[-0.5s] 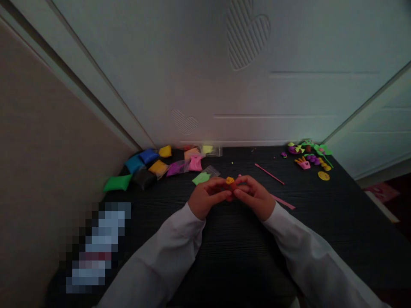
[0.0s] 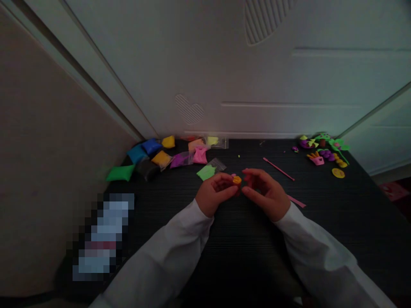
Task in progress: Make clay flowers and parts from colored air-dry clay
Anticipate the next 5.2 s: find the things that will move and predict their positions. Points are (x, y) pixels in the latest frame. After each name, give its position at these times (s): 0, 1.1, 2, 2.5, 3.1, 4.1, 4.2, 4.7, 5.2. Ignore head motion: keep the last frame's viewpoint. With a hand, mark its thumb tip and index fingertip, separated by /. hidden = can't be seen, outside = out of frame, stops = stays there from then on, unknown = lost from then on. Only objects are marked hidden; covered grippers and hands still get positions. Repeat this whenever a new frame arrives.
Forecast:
small orange clay flower: (237, 180) (244, 185) (245, 187) (244, 185) (247, 182) (249, 180) (246, 182) (242, 185) (239, 184)
right hand: (243, 190)/(242, 175) (246, 192)/(241, 182) (246, 194)/(244, 186) (246, 193)/(241, 183) (249, 188)/(245, 178) (254, 183)/(251, 176) (251, 186)/(248, 179) (245, 190)/(242, 182) (243, 191)/(238, 179)

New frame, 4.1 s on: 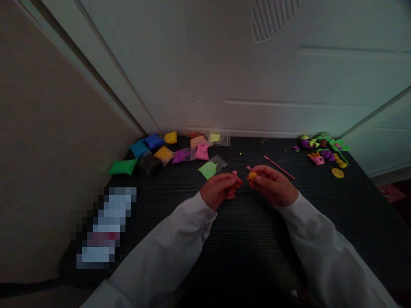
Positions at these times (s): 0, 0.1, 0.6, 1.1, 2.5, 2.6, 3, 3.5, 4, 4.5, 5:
small orange clay flower: (252, 175) (249, 177) (245, 180) (242, 180) (244, 178) (245, 177) (247, 176) (256, 168) (256, 168) (290, 152) (295, 157)
left hand: (238, 181)/(241, 182) (240, 182)/(241, 184) (243, 186)/(240, 185) (243, 186)/(243, 184) (240, 185)/(241, 181) (240, 184)/(241, 180) (240, 183)/(241, 179) (239, 183)/(241, 172) (236, 178)/(237, 170) (238, 182)/(241, 173) (241, 185)/(242, 175)
right hand: (256, 178)/(254, 172) (253, 181)/(251, 175) (247, 186)/(244, 179) (245, 187)/(240, 175) (245, 185)/(243, 177) (246, 184)/(243, 176) (248, 181)/(245, 174) (256, 172)/(256, 165) (256, 173)/(256, 165) (289, 154)/(291, 149) (294, 158)/(297, 157)

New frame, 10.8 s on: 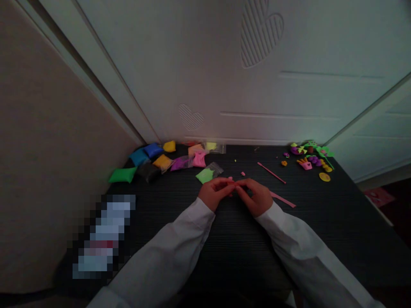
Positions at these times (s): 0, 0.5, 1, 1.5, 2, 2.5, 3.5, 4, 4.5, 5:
left hand: (235, 188)/(234, 183) (233, 188)/(230, 173) (233, 187)/(230, 179) (229, 181)/(232, 180) (233, 185)/(235, 181) (233, 182)/(234, 181) (236, 189)/(234, 187) (234, 186)/(231, 185) (234, 186)/(234, 181) (235, 187)/(236, 185)

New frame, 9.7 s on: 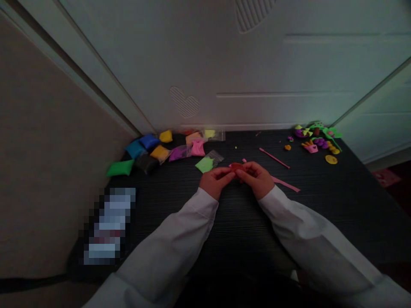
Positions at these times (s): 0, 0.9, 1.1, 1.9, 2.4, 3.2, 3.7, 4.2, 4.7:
red clay piece: (236, 169) (233, 177) (234, 177) (234, 181) stops
left hand: (237, 175)/(236, 171) (231, 177)/(231, 168) (233, 182)/(234, 173) (234, 185)/(234, 176) (235, 186)/(233, 177) (231, 180)/(232, 175) (231, 180)/(234, 177) (231, 181)/(235, 178) (231, 185)/(235, 178)
right hand: (237, 172)/(241, 171) (241, 176)/(238, 173) (236, 182)/(235, 174) (237, 182)/(234, 176) (237, 182)/(236, 177) (237, 182)/(235, 178) (237, 182)/(235, 178) (238, 181)/(236, 179) (243, 182)/(237, 181)

